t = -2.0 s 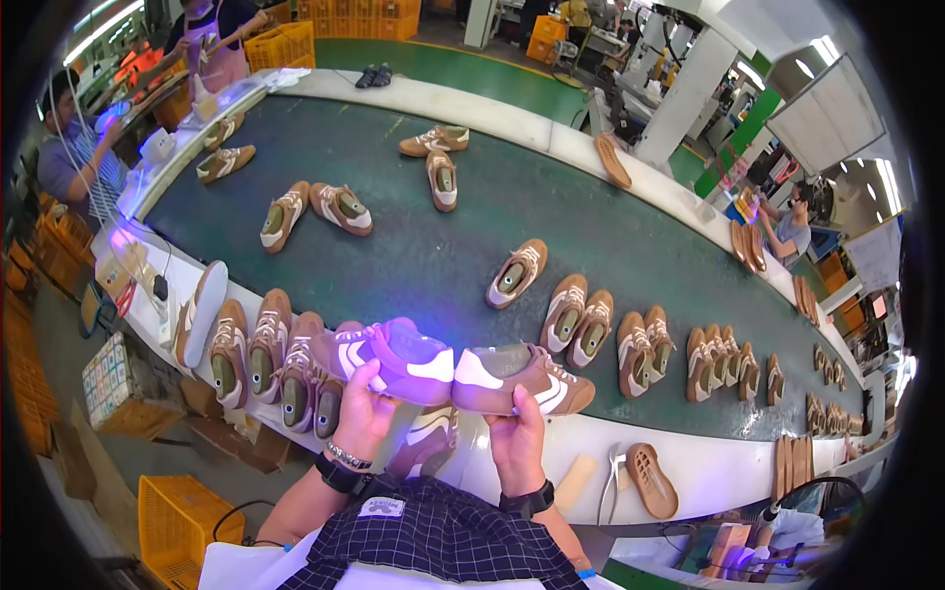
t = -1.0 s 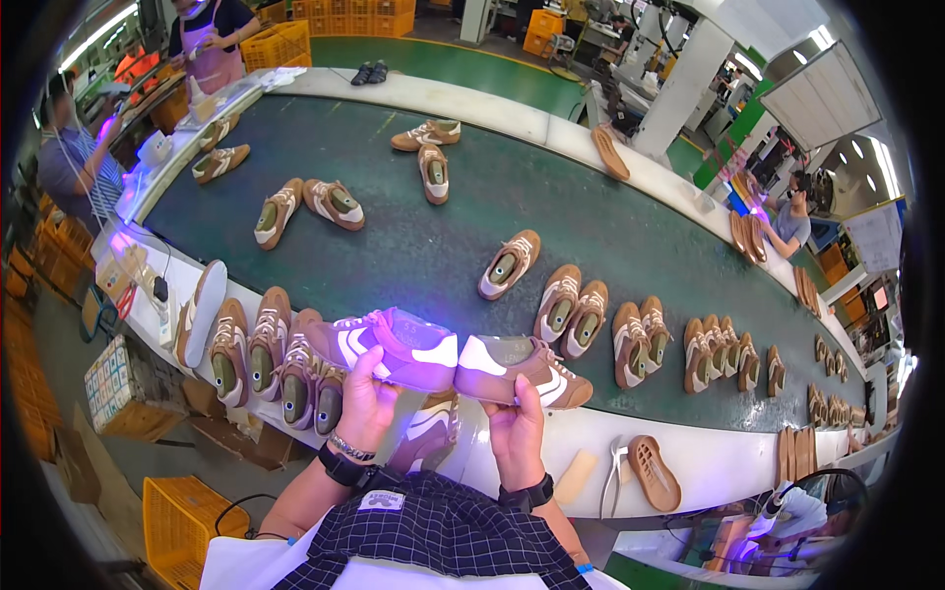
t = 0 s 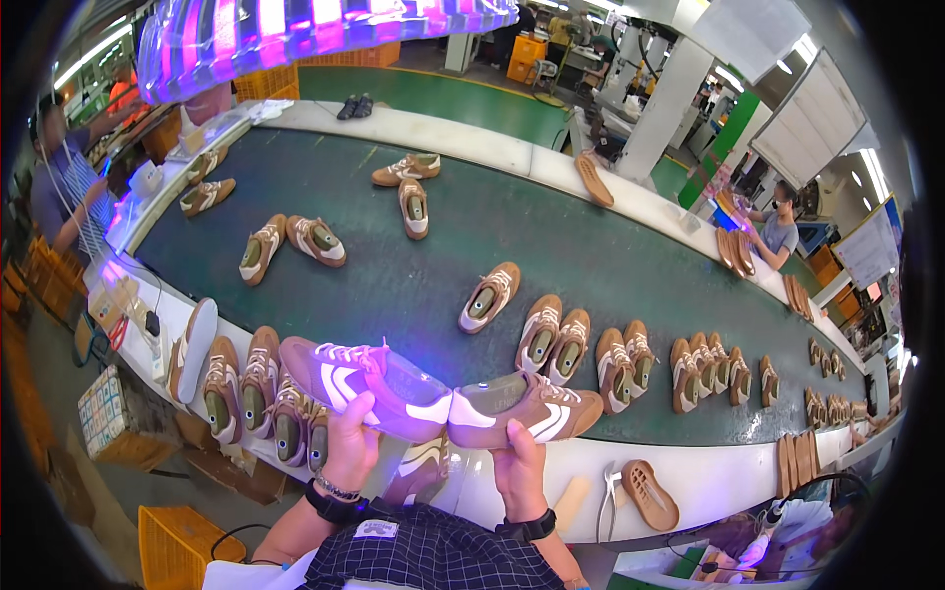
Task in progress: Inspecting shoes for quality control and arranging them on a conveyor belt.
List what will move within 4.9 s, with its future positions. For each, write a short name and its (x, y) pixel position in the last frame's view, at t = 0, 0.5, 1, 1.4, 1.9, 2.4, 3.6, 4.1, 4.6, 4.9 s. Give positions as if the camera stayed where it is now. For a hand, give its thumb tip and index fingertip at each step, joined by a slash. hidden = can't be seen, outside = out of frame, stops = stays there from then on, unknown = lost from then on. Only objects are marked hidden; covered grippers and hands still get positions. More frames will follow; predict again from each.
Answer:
brown sneaker with white stripes: (369, 389) (368, 387) (415, 413) (485, 454) stops
brown sneaker with white stripes: (524, 412) (531, 411) (529, 433) (544, 476) (555, 480) (557, 481) (474, 459) (512, 429) (525, 434) (519, 438)
brown sneaker with white stripes: (320, 438) (320, 438) (320, 438) (320, 438) (320, 438) (320, 438) (366, 456) (461, 408) (345, 394) (348, 421)
left hand: (370, 396)/(362, 367) (369, 396)/(361, 362) (412, 421)/(425, 398) (408, 450)/(406, 449) (315, 412)/(325, 410) (295, 429)/(304, 427) (349, 489)/(354, 425) (396, 462)/(414, 397) (341, 446)/(324, 405) (361, 446)/(343, 414)
right hand: (514, 424)/(518, 397) (517, 427)/(527, 397) (549, 446)/(527, 421) (566, 486)/(541, 475) (570, 493)/(551, 481) (572, 491)/(551, 477) (512, 479)/(458, 462) (539, 455)/(497, 430) (562, 446)/(501, 430) (558, 444)/(495, 432)

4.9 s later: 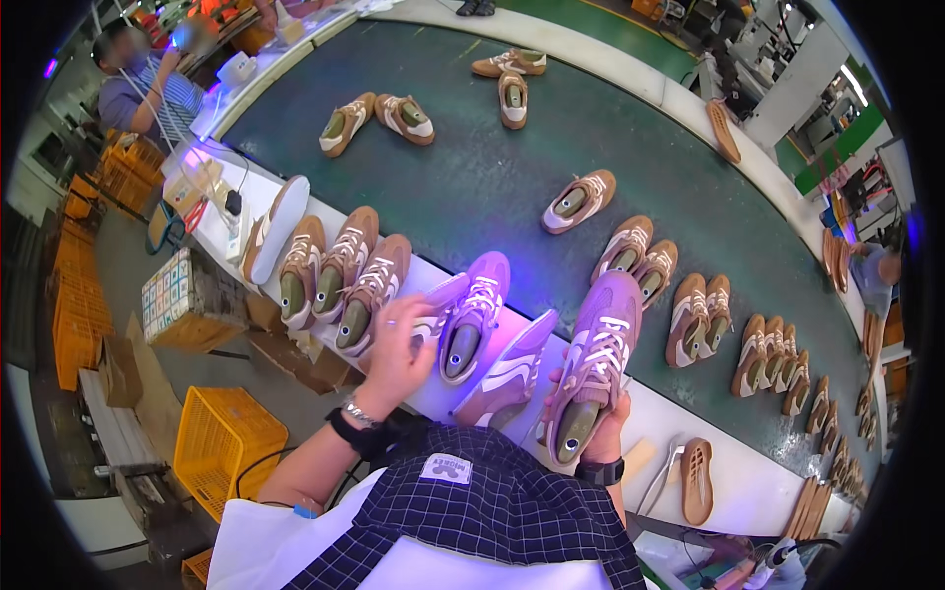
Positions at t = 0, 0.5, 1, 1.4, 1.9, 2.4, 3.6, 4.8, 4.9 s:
brown sneaker with white stripes: (594, 369) (581, 377) (573, 363) (585, 345) (637, 329) (626, 347) (627, 350) (589, 361) (585, 359)
brown sneaker with white stripes: (431, 313) (419, 332) stops
brown sneaker with white stripes: (474, 316) (500, 313) (512, 319) (563, 323) (540, 278) (505, 282) (507, 288) (538, 318) (535, 319)
left hand: (432, 342)/(421, 305) (482, 358)/(468, 313) (453, 371)/(461, 303) (487, 356)/(511, 287) (491, 268)/(517, 242) (482, 283)/(492, 261) (491, 294)/(493, 259) (495, 303)/(531, 297) (496, 303)/(532, 295)
right hand: (630, 387)/(570, 356) (613, 394)/(563, 366) (603, 397)/(563, 365) (611, 386)/(580, 345) (670, 346)/(648, 308) (643, 350)/(633, 330) (635, 356)/(625, 335) (641, 375)/(597, 349) (634, 367)/(593, 345)

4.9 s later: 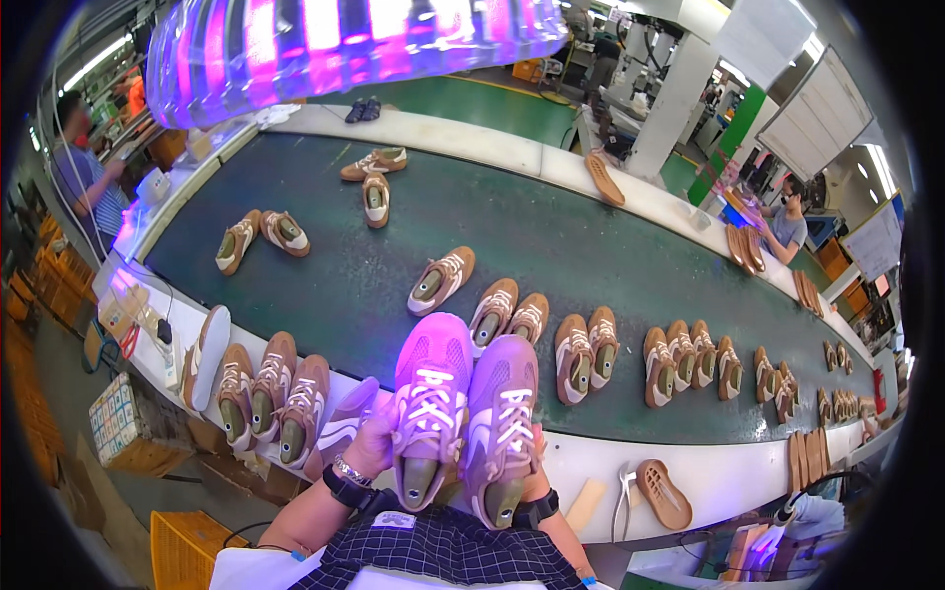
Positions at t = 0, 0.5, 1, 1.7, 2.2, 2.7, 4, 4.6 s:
brown sneaker with white stripes: (501, 428) (484, 417) (487, 430) (489, 217) stops
brown sneaker with white stripes: (430, 409) (428, 399) (351, 294) (332, 292) stops
brown sneaker with white stripes: (440, 280) (440, 280) (440, 280) (440, 280) (433, 279) (542, 440) (580, 446) (525, 444)
brown sneaker with white stripes: (435, 468) (435, 468) (435, 468) (435, 468) (435, 468) (445, 452) (481, 441) (408, 455)
left hand: (397, 401)/(429, 388) (404, 389)/(421, 374) (352, 303)/(337, 297) (408, 316)/(391, 297) (426, 290)/(421, 283) (448, 462)/(432, 432) (483, 453)/(513, 462) (403, 467)/(449, 474)
right hand: (537, 424)/(498, 416) (508, 395)/(474, 392) (518, 404)/(464, 413) (446, 345)/(435, 347) (519, 385)/(505, 378) (567, 462)/(522, 437) (616, 428)/(541, 450) (562, 422)/(477, 463)

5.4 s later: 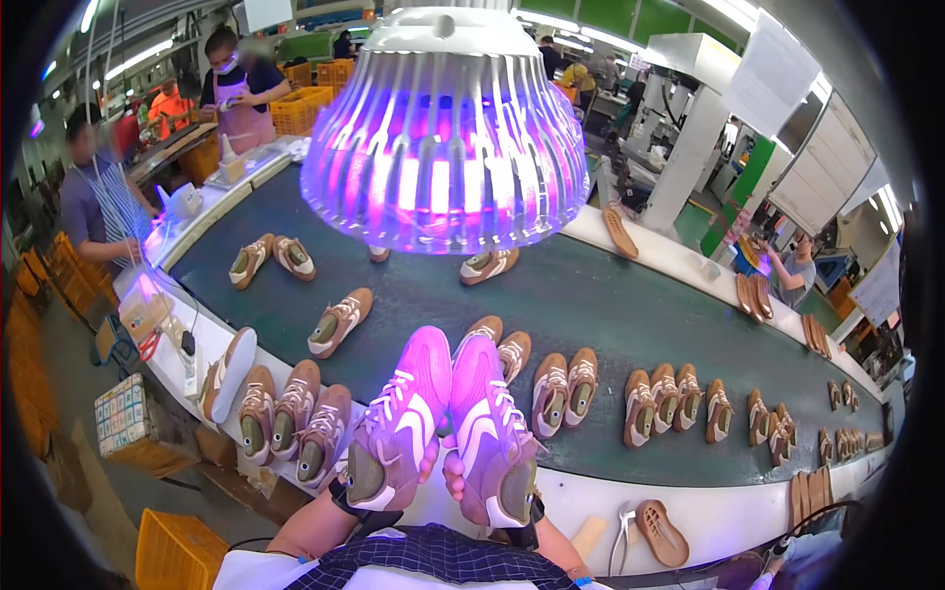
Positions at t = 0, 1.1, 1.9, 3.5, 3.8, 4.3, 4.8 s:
brown sneaker with white stripes: (490, 431) (537, 428) (547, 436) (557, 301) stops
brown sneaker with white stripes: (402, 420) (409, 411) (406, 412) (431, 297) stops
brown sneaker with white stripes: (480, 330) (480, 330) (480, 330) (471, 345) (488, 383) (454, 472) (478, 459)
brown sneaker with white stripes: (512, 355) (512, 355) (512, 355) (501, 360) (537, 396) (521, 473) (546, 453)
left hand: (386, 418)/(437, 425) (402, 408)/(406, 392) (407, 417)/(403, 393) (459, 362)/(449, 342) (440, 421)/(447, 379) (411, 516)/(415, 454) (460, 513)/(427, 426)
right hand: (524, 426)/(448, 441) (543, 429)/(531, 412) (541, 439)/(539, 422) (470, 375)/(499, 372) (539, 444)/(530, 408) (541, 527)/(517, 485) (579, 488)/(562, 441)

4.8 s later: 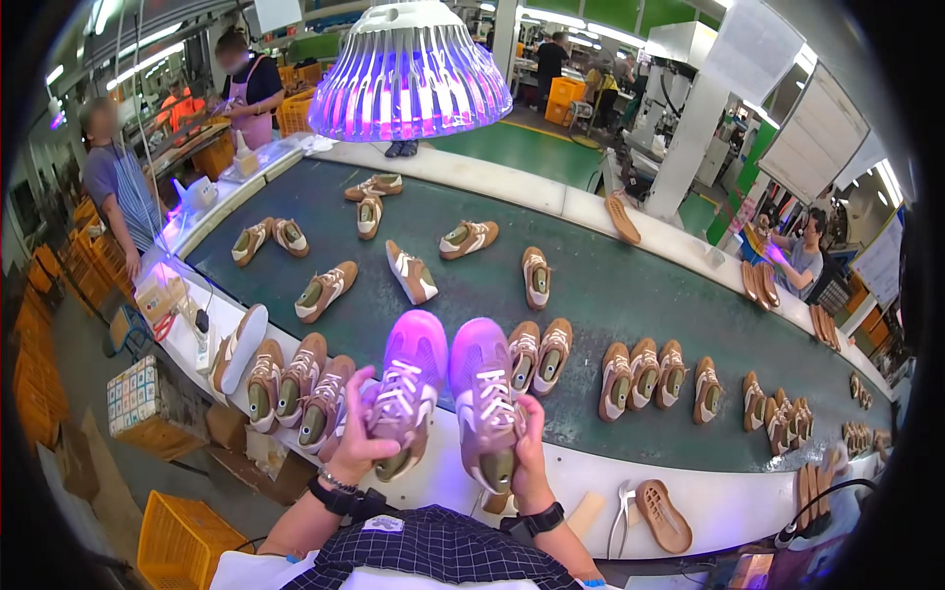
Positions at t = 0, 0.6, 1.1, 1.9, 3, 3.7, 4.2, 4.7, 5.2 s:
brown sneaker with white stripes: (408, 391) (441, 430) (422, 399) (424, 404) (457, 383) (457, 325) stops
brown sneaker with white stripes: (486, 401) (499, 441) (533, 413) (545, 422) (521, 437) (591, 286) stops
brown sneaker with white stripes: (523, 355) (523, 355) (523, 355) (523, 355) (523, 355) (522, 356) (501, 356) (464, 419) (481, 418)
brown sneaker with white stripes: (552, 354) (552, 354) (552, 354) (552, 354) (552, 354) (551, 350) (571, 373) (524, 429) (537, 409)
left hand: (397, 448)/(381, 372) (421, 434)/(428, 391) (405, 391)/(415, 370) (410, 398)/(416, 380) (439, 369)/(467, 373) (504, 387)/(491, 358) (469, 385)/(484, 375) (422, 472)/(435, 418) (458, 445)/(461, 403)
right hand: (516, 438)/(509, 395) (523, 435)/(496, 421) (556, 406)/(544, 386) (564, 418)/(557, 405) (543, 440)/(521, 428) (528, 365)/(557, 368) (575, 417)/(564, 389) (549, 484)/(524, 450) (573, 437)/(540, 405)

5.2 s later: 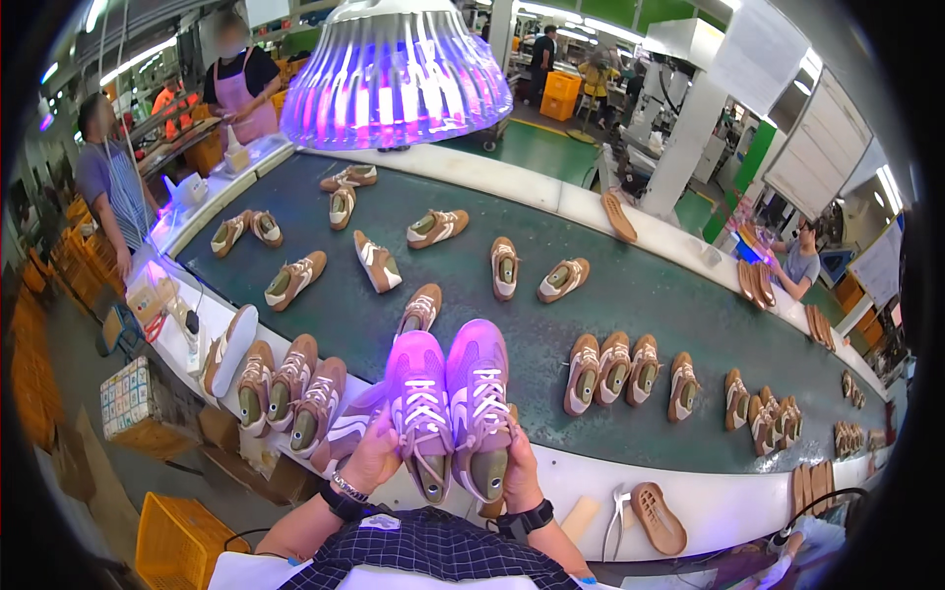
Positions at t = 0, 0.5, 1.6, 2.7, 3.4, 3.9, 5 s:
brown sneaker with white stripes: (488, 489) (488, 489) (488, 489) (488, 489) (488, 489) (509, 471) (443, 476)
brown sneaker with white stripes: (421, 413) (433, 401) (418, 400) (463, 333) stops
brown sneaker with white stripes: (480, 407) (514, 417) (534, 423) (527, 409) (582, 293) stops
brown sneaker with white stripes: (582, 373) (582, 373) (582, 373) (582, 373) (580, 365) (598, 402) (532, 463)
left hand: (398, 439)/(411, 396) (406, 410)/(424, 381) (410, 400)/(412, 387) (452, 368)/(444, 339) (462, 418)/(460, 403) (526, 480)/(510, 455) (437, 473)/(478, 495)
right hand: (516, 438)/(491, 402) (544, 423)/(520, 393) (549, 420)/(545, 405) (566, 409)/(536, 395) (560, 386)/(587, 382) (602, 432)/(588, 415) (567, 510)/(531, 453)

